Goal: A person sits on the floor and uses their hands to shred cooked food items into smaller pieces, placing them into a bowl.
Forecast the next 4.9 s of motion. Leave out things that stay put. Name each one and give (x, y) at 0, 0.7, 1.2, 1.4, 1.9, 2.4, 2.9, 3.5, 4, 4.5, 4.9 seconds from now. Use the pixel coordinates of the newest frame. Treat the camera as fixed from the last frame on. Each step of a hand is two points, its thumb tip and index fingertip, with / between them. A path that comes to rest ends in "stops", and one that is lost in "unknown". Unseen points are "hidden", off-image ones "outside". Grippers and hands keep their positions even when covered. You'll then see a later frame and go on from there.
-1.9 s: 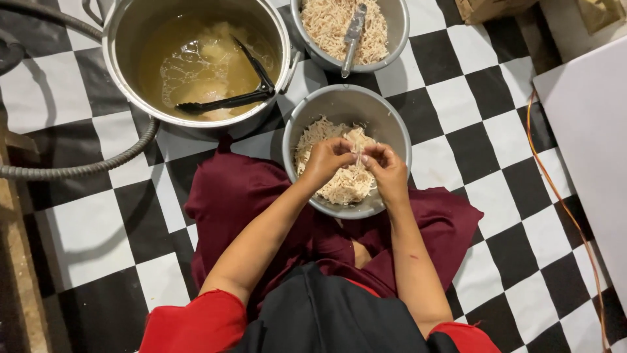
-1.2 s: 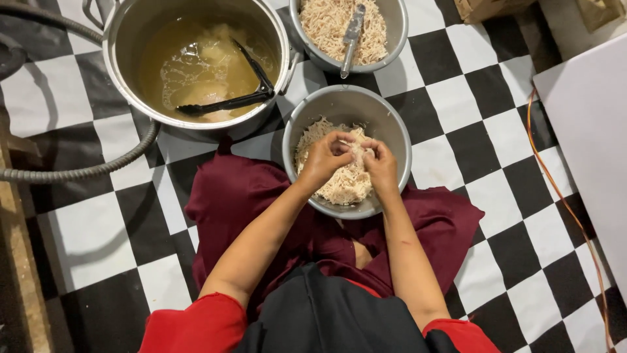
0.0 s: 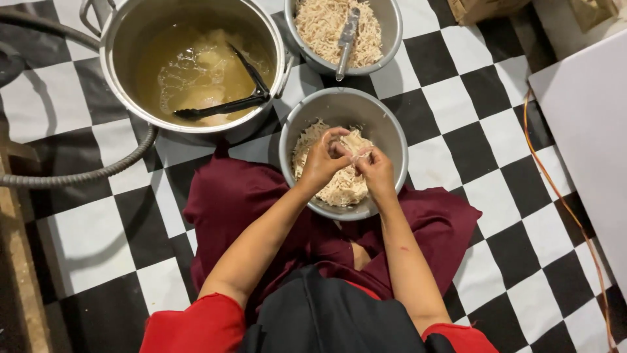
left hand: (352, 161)/(347, 132) (352, 157)/(350, 153) (352, 155)/(352, 152) (356, 157)/(354, 152) (356, 159)/(354, 152) (352, 162)/(350, 156) (351, 166)/(347, 164) (347, 160)/(343, 155) (355, 150)/(351, 145) (319, 146)/(322, 148) (331, 145)/(326, 141)
right hand: (356, 160)/(357, 155) (388, 145)/(391, 147) (368, 160)/(371, 147) (358, 161)/(362, 153) (357, 160)/(363, 150) (357, 162)/(361, 157) (354, 167)/(356, 156) (357, 162)/(353, 155) (356, 154)/(358, 139) (354, 160)/(349, 156) (340, 184)/(343, 179)

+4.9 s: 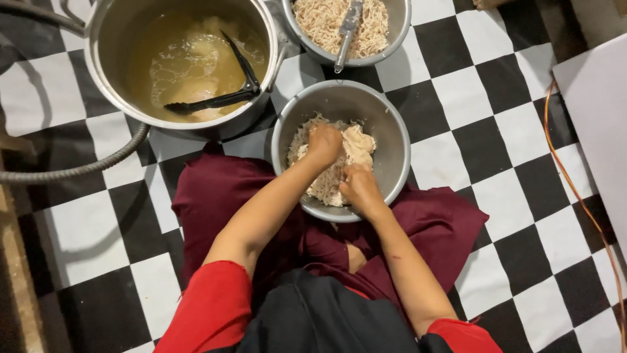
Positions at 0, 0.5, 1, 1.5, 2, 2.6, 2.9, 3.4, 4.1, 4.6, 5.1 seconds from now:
small cooked chicken piece: hidden (347, 136) (343, 149) (345, 154) (350, 157) (355, 157) (352, 154) (353, 149) (357, 143) (355, 133) hidden
left hand: (336, 141)/(331, 137) (348, 148)/(348, 140) (346, 157)/(347, 146) (343, 165)/(347, 142) (349, 166)/(348, 162) (350, 163)/(351, 153) (349, 158)/(349, 149) (350, 151)/(345, 135) (349, 141)/(345, 118) (349, 137)/(346, 99) (321, 142)/(326, 139)
right hand: (341, 186)/(345, 181) (357, 170)/(361, 165) (368, 157)/(366, 151) (348, 163)/(351, 154) (353, 158)/(355, 155) (365, 159)/(357, 153) (356, 159)/(355, 153) (365, 150)/(361, 145) (356, 150)/(359, 142) (359, 134)/(359, 127) (336, 150)/(337, 144)

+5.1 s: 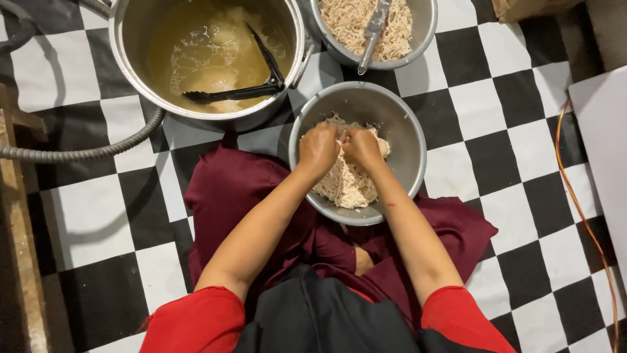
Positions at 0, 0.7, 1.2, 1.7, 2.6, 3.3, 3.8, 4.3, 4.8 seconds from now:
large cooked chicken chunk: (377, 146) (367, 148) (382, 134) (409, 142) (404, 151) (364, 148) (367, 159) (355, 142) (357, 134)
left hand: (332, 141)/(336, 138) (337, 140)/(338, 139) (348, 165)/(347, 167) (349, 120)/(349, 123) (365, 154)/(374, 115) (359, 140)/(354, 131) (356, 132)/(349, 128) (354, 118)/(346, 114) (358, 106)/(351, 102)
right hand: (344, 150)/(345, 144) (349, 135)/(357, 135) (381, 138)/(380, 117) (403, 138)/(401, 112) (405, 146)/(397, 134) (359, 154)/(363, 130) (374, 156)/(376, 138) (368, 161)/(364, 152) (345, 178)/(350, 162)

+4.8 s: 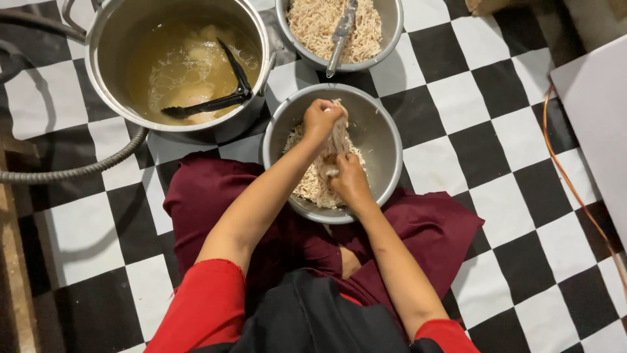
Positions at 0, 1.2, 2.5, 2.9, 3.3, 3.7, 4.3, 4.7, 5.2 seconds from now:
large cooked chicken chunk: (336, 137) (332, 142) (334, 149) (328, 178) stops
left hand: (341, 112)/(335, 109) (327, 147)/(322, 137) (330, 147)/(327, 138) (332, 151)/(339, 141) (337, 154)/(339, 134) (343, 154)/(342, 135) (350, 153)/(346, 150) (342, 148)/(345, 134) (351, 158)/(351, 141)
right hand: (333, 182)/(337, 166) (355, 155)/(353, 151) (361, 151)/(361, 149) (359, 148)/(356, 136) (340, 155)/(350, 137) (342, 148)/(339, 145) (349, 154)/(364, 134) (362, 147)/(367, 140) (355, 156)/(359, 143)

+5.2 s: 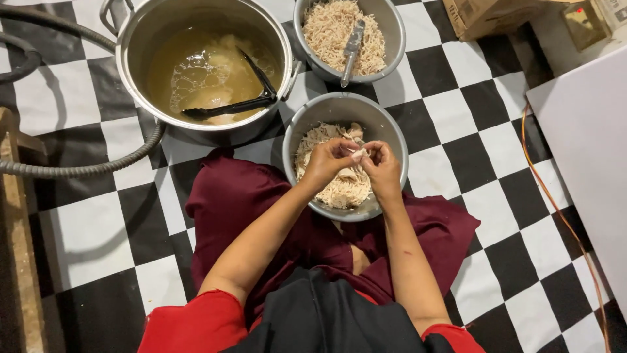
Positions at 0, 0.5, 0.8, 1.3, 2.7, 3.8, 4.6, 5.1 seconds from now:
left hand: (359, 161)/(358, 146) (357, 161)/(354, 141) (357, 161)/(354, 137) (354, 162)/(351, 134) (347, 159)/(340, 125) (349, 159)/(342, 128) (344, 158)/(337, 126) (349, 155)/(341, 122)
right hand: (361, 160)/(364, 148) (360, 161)/(362, 148) (355, 163)/(357, 152) (354, 163)/(360, 154) (350, 163)/(357, 156) (359, 158)/(358, 148) (348, 162)/(355, 151) (350, 158)/(355, 144)

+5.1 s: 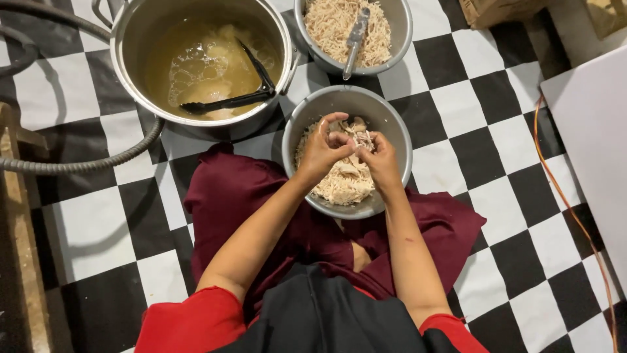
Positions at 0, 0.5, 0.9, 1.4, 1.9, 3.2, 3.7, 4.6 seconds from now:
cooked chicken strip: (361, 142) (357, 148) (376, 155) (345, 165) hidden hidden hidden hidden
left hand: (353, 149)/(346, 115) (353, 156)/(350, 150) (331, 143)/(320, 139) (342, 169)/(338, 164) (338, 167)/(337, 167) (351, 163)/(348, 160) (357, 168)/(348, 152) (352, 169)/(352, 148)
right hand: (356, 151)/(361, 137) (359, 152)/(361, 145) (372, 157)/(371, 148) (345, 169)/(346, 157) (376, 170)/(373, 163) (363, 167)/(367, 157) (358, 170)/(363, 155) (356, 171)/(358, 162)

